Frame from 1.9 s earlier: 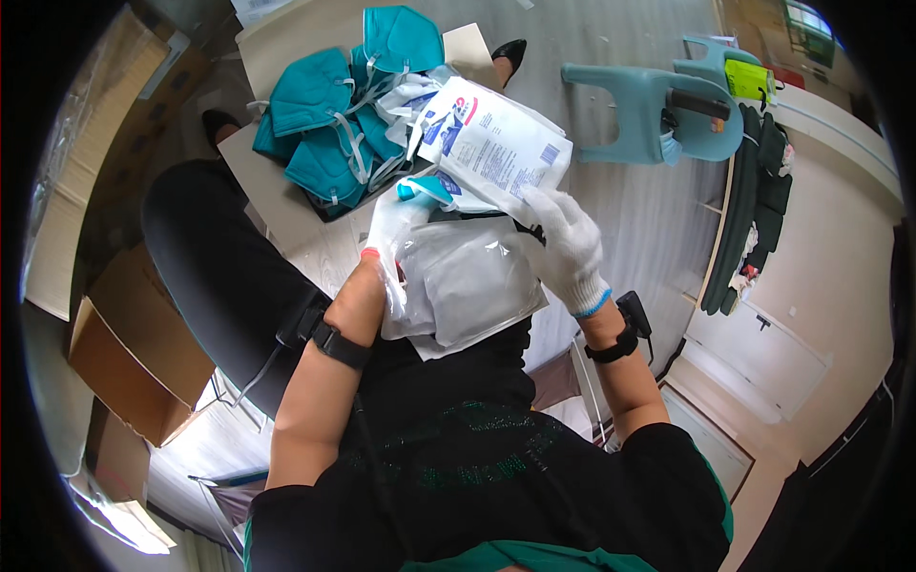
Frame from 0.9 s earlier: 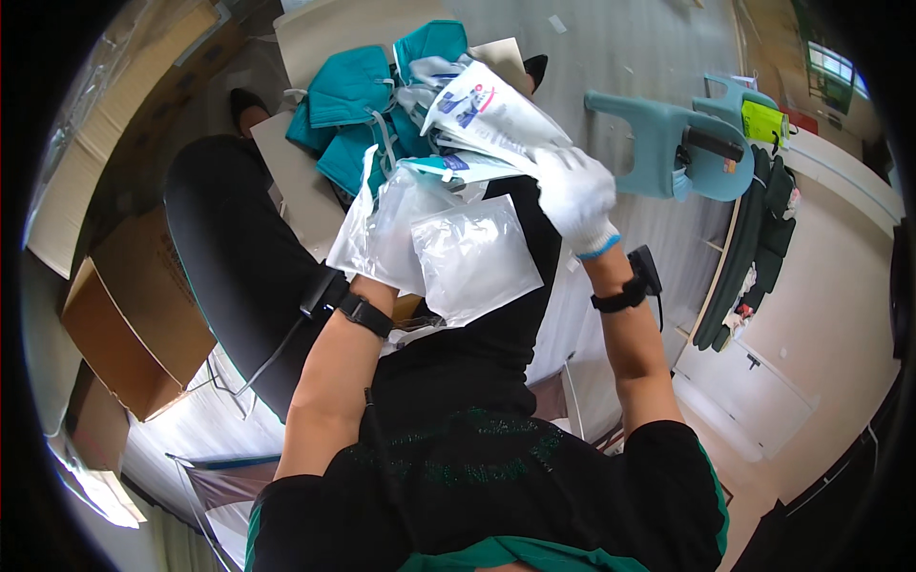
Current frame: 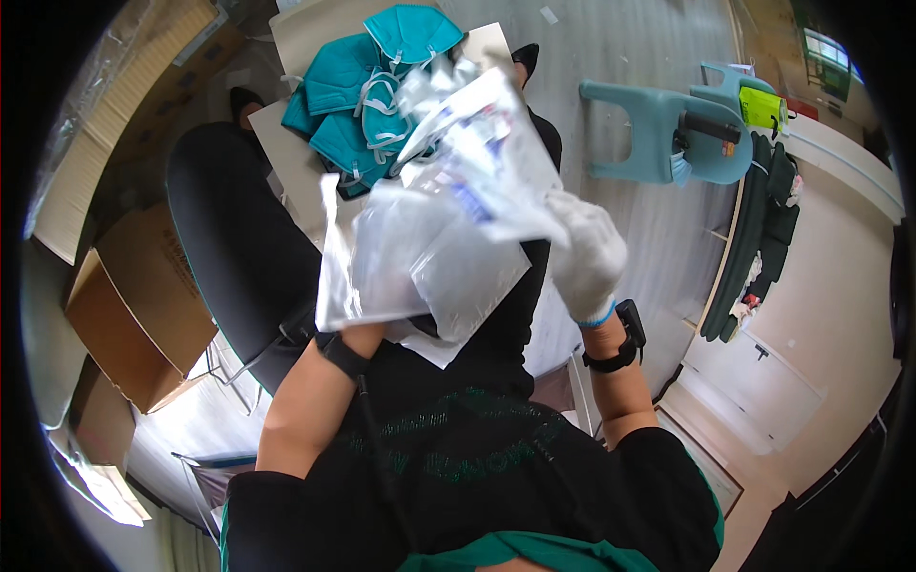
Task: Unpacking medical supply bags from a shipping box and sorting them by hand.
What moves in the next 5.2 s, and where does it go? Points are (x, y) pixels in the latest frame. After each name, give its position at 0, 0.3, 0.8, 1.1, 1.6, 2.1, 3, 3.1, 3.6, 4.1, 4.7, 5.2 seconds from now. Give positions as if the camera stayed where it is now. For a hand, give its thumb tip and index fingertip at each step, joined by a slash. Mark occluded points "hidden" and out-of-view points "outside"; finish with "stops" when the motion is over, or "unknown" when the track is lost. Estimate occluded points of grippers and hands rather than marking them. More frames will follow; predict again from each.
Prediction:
bunch of torn white mask wrappers: (447, 207) (434, 234) (448, 198) (580, 117) (604, 132) (617, 146) (627, 150) (611, 145) (591, 196) (635, 248) (624, 233) (628, 253)
teal folded mask: hidden hidden hidden (498, 141) (514, 171) (514, 191) (514, 138) (413, 32) (335, 75) (335, 75) (335, 75) hidden
teal folded mask: hidden hidden hidden hidden hidden hidden hidden hidden (570, 167) (574, 197) (540, 201) (355, 81)
left hand: (415, 243)/(410, 206) (440, 263)/(436, 221) (480, 246)/(484, 206) (483, 196)/(479, 193) (520, 133)/(521, 105) (511, 158)/(504, 117) (422, 106)/(435, 99) (376, 95)/(383, 89) (368, 94)/(363, 59) (520, 216)/(517, 184) (492, 183)/(514, 156) (302, 83)/(296, 52)
right hand: (569, 214)/(565, 198) (512, 281)/(505, 260) (505, 240)/(515, 205) (606, 176)/(621, 151) (613, 177)/(619, 153) (614, 174)/(627, 151) (619, 178)/(617, 161) (627, 180)/(622, 162) (608, 191)/(628, 165) (613, 207)/(630, 183) (606, 212)/(620, 189) (648, 183)/(653, 164)

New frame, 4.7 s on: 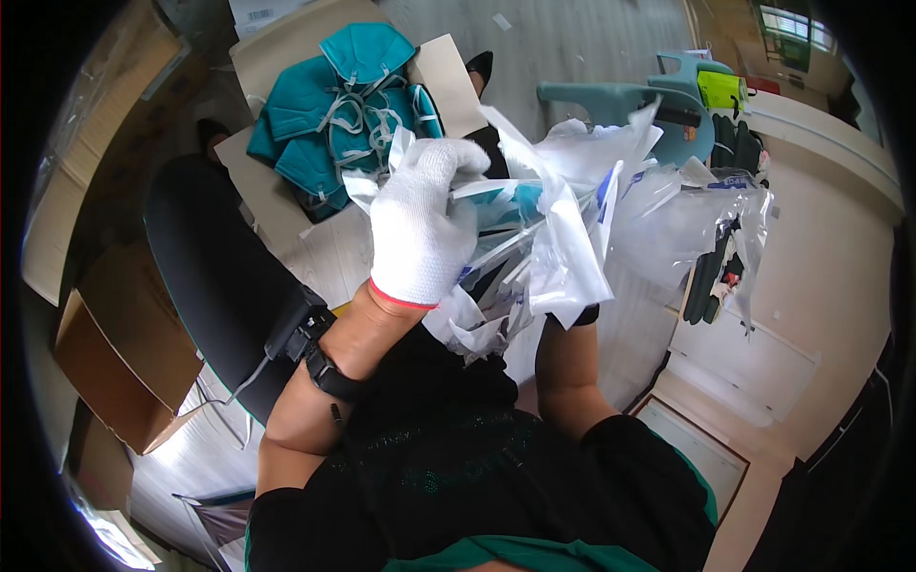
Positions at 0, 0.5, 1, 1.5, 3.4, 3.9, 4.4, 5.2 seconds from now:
bunch of torn white mask wrappers: (594, 229) (601, 247) (506, 104) (435, 60) hidden hidden hidden hidden
teal folded mask: (504, 204) (317, 104) hidden hidden hidden hidden hidden hidden
left hand: (456, 192)/(475, 163) (267, 109)/(259, 80) (494, 249)/(483, 150) (415, 105)/(403, 74) (315, 16)/(310, 16) (336, 13)/(336, 17) (331, 45)/(294, 29) (319, 169)/(331, 155)
right hand: (574, 209)/(585, 186) (613, 176)/(616, 158) (544, 136)/(535, 109) (474, 130)/(486, 99) outside unknown

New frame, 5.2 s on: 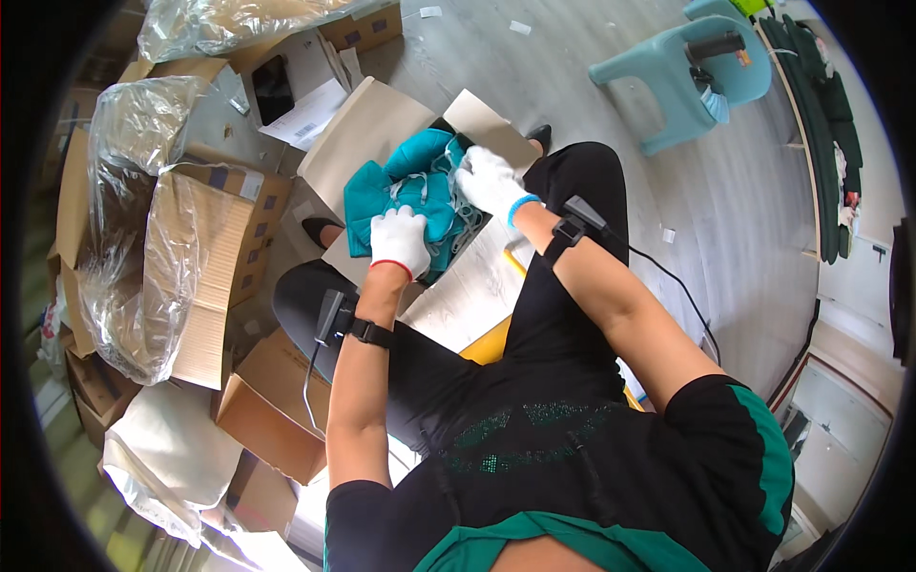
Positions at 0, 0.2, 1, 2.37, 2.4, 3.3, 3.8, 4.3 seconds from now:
pile of teal masks: (412, 197) (399, 202) (406, 209) (412, 208) (410, 210) (413, 197) (426, 184) (443, 172)
black-handled scissors: hidden hidden hidden (501, 193) (496, 194) (465, 203) (467, 188) (480, 188)
left hand: (414, 242)/(419, 228) (434, 227)/(420, 180) (426, 237)/(420, 197) (382, 221)/(334, 222) (390, 219)/(343, 221) (403, 214)/(394, 261) (456, 196)/(416, 201) (442, 198)/(438, 192)
right hand: (461, 172)/(467, 167) (431, 205)/(433, 191) (459, 202)/(475, 197) (514, 216)/(514, 207) (509, 212)/(510, 202) (478, 220)/(480, 207) (486, 207)/(488, 195) (490, 209)/(485, 185)

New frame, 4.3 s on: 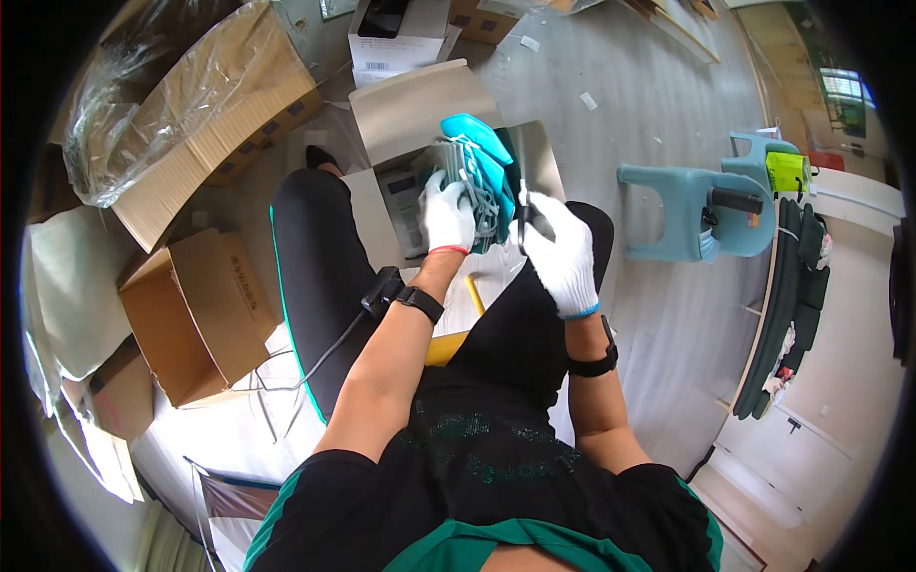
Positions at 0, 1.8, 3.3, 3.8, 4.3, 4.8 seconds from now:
pile of teal masks: (479, 174) (496, 214) stops
black-handled scissors: (522, 203) (484, 216) (516, 257) (508, 248) (497, 238) (487, 227)
stack of white mask packets: (405, 207) (428, 174) (398, 167) (424, 161) (394, 279) (375, 297)
left hand: (466, 195)/(464, 188) (437, 184)/(426, 195) (412, 176)/(397, 186) (414, 186)/(397, 185) (396, 242)/(390, 226) (371, 257)/(375, 260)
right hand: (522, 225)/(527, 203) (504, 231)/(508, 231) (510, 277)/(512, 271) (479, 216)/(492, 187) (398, 206)/(400, 201) (375, 185)/(377, 190)

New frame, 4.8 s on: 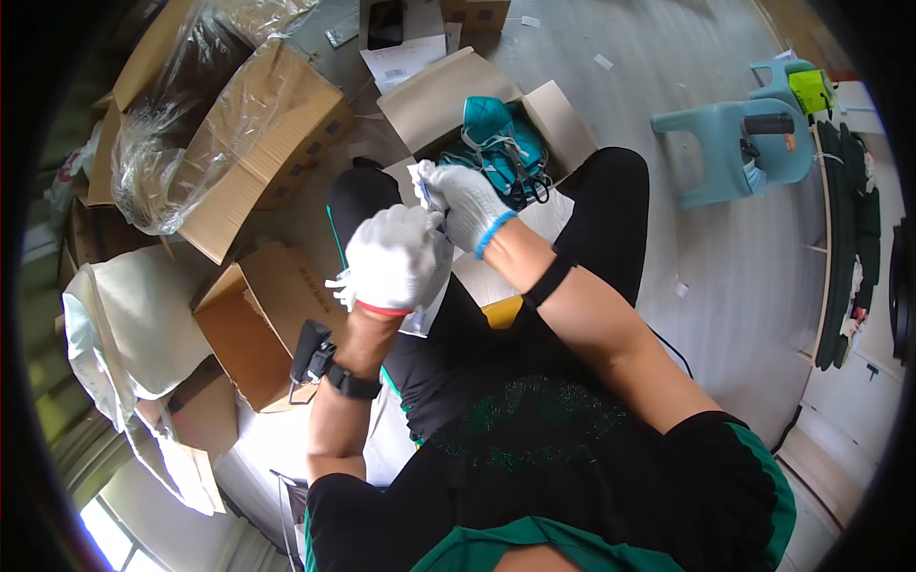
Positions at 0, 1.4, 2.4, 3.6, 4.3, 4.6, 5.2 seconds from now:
stack of white mask packets: (426, 250) (374, 282) (480, 195) (500, 140) (588, 107) (599, 110) (628, 120)
teal folded mask: hidden hidden hidden (466, 156) (495, 152) hidden hidden
teal folded mask: hidden hidden hidden hidden (515, 122) (515, 124) (481, 121)
left hand: (420, 220)/(423, 222) (336, 203)/(338, 227) (457, 183)/(459, 201) (453, 182)/(457, 191) (482, 192)/(486, 173) (515, 121)/(501, 113) (463, 145)/(470, 158)
right hand: (415, 164)/(417, 170) (439, 290)/(442, 276) (498, 193)/(497, 173) (548, 148)/(547, 144) (649, 120)/(644, 128) (651, 130)/(649, 136) (675, 141)/(675, 147)

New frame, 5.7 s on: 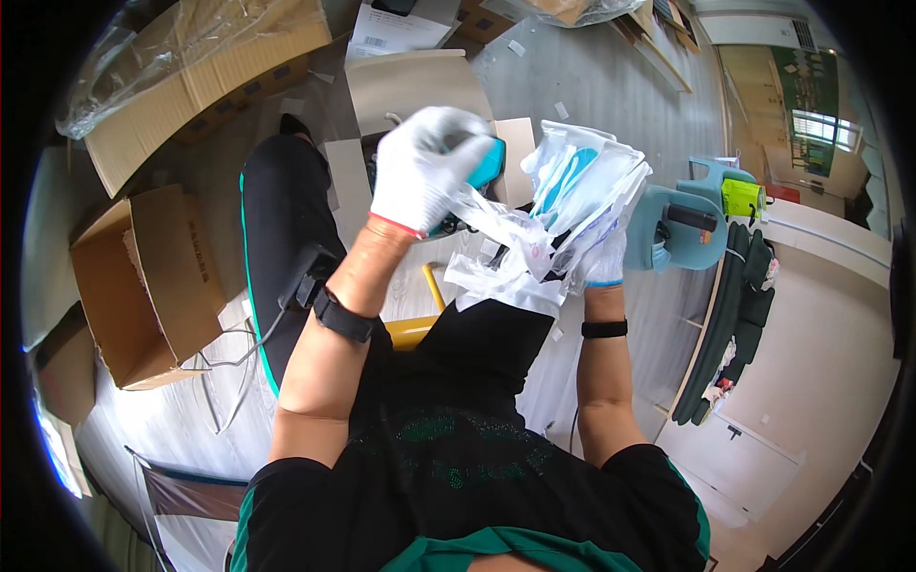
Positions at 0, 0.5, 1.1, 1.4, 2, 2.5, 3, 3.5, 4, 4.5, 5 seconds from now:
stack of white mask packets: (580, 193) (578, 229) (534, 208) (520, 182) (519, 183) (564, 158) (633, 218) (492, 230) (591, 21) hidden hidden
teal folded mask: (564, 183) (568, 197) (517, 160) (490, 165) (377, 129) (284, 110) stops
left hand: (480, 148)/(477, 135) (522, 197)/(523, 181) (489, 165)/(487, 158) (472, 169)/(466, 159) (477, 181)/(464, 173) (434, 273)/(453, 232) (458, 207)/(469, 190) (471, 224)/(483, 214) (412, 75)/(416, 80) (409, 77)/(411, 83) (385, 111)/(380, 126)
right hand: (596, 210)/(594, 190) (595, 209)/(580, 193) (570, 197)/(559, 195) (554, 191)/(539, 191) (555, 192)/(544, 195) (584, 199)/(575, 200) (592, 202)/(580, 192) (534, 196)/(542, 176) (629, 56)/(620, 61) outside (463, 199)/(477, 192)

